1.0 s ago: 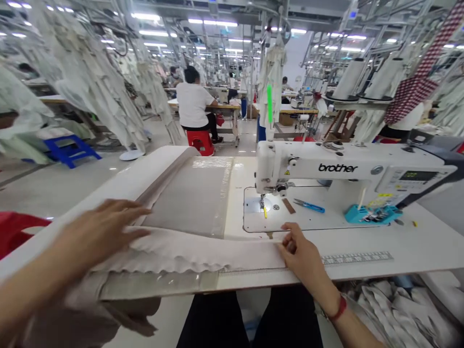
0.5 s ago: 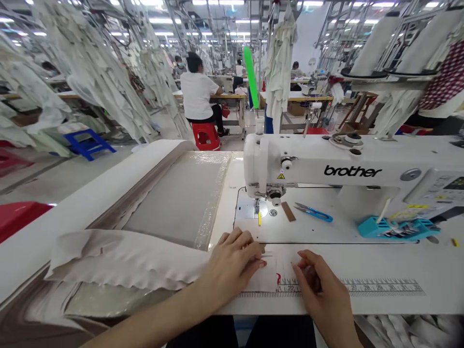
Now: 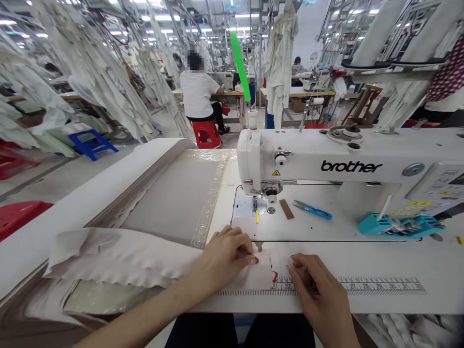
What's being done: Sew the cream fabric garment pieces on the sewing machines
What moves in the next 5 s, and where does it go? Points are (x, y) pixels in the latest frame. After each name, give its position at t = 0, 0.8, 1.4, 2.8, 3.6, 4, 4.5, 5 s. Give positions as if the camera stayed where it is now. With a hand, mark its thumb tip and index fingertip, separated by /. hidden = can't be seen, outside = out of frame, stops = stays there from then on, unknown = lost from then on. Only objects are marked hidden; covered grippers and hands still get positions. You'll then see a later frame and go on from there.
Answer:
long cream fabric strip: (152, 259) (130, 263) (124, 268) (117, 253) (149, 217) (147, 217) (140, 224) (140, 224)
left hand: (252, 257)/(250, 256) (240, 274)/(235, 280) (239, 317)/(236, 304) (225, 253)/(232, 263) (242, 212)/(240, 216) (242, 213)/(240, 217) (242, 215)/(237, 217) (234, 236)/(244, 215)
right hand: (294, 269)/(290, 263) (260, 293)/(249, 283) (247, 293)/(239, 292) (234, 290)/(235, 322) unknown

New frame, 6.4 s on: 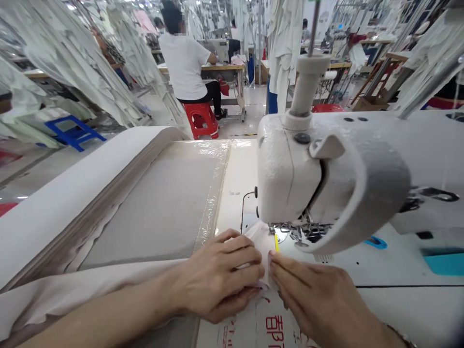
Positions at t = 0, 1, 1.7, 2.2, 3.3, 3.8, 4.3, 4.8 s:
long cream fabric strip: (116, 276) (132, 277) (95, 277) outside outside (166, 324) (245, 273) (201, 344)
left hand: (256, 279)/(265, 275) (252, 275)/(275, 277) (250, 230)/(243, 203) (179, 288)/(188, 219) unknown
right hand: (292, 277)/(267, 268) (306, 301)/(272, 277) (299, 269)/(267, 256) (257, 290)/(241, 266) unknown

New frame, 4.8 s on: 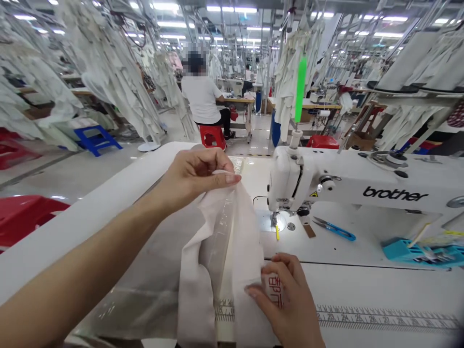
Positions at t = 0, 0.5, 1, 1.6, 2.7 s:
long cream fabric strip: (246, 242) (210, 258) (213, 259) (237, 256) (249, 204)
left hand: (242, 180)/(229, 179) (212, 173)/(191, 171) (210, 172)/(190, 170) (234, 190)/(226, 191) (262, 239)/(265, 224)
right hand: (257, 288)/(261, 286) (233, 309)/(235, 316) (224, 296)/(233, 290) (243, 318)/(274, 345) (265, 282)/(265, 257)

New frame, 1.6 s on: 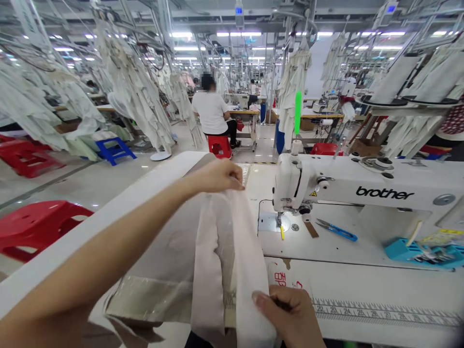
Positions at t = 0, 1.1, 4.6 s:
long cream fabric strip: (248, 246) (256, 206) (267, 210)
left hand: (244, 192)/(238, 192) (268, 237)/(271, 224) (264, 192)/(262, 195)
right hand: (254, 298)/(281, 323) (272, 278)/(271, 255) (279, 244)/(266, 241)

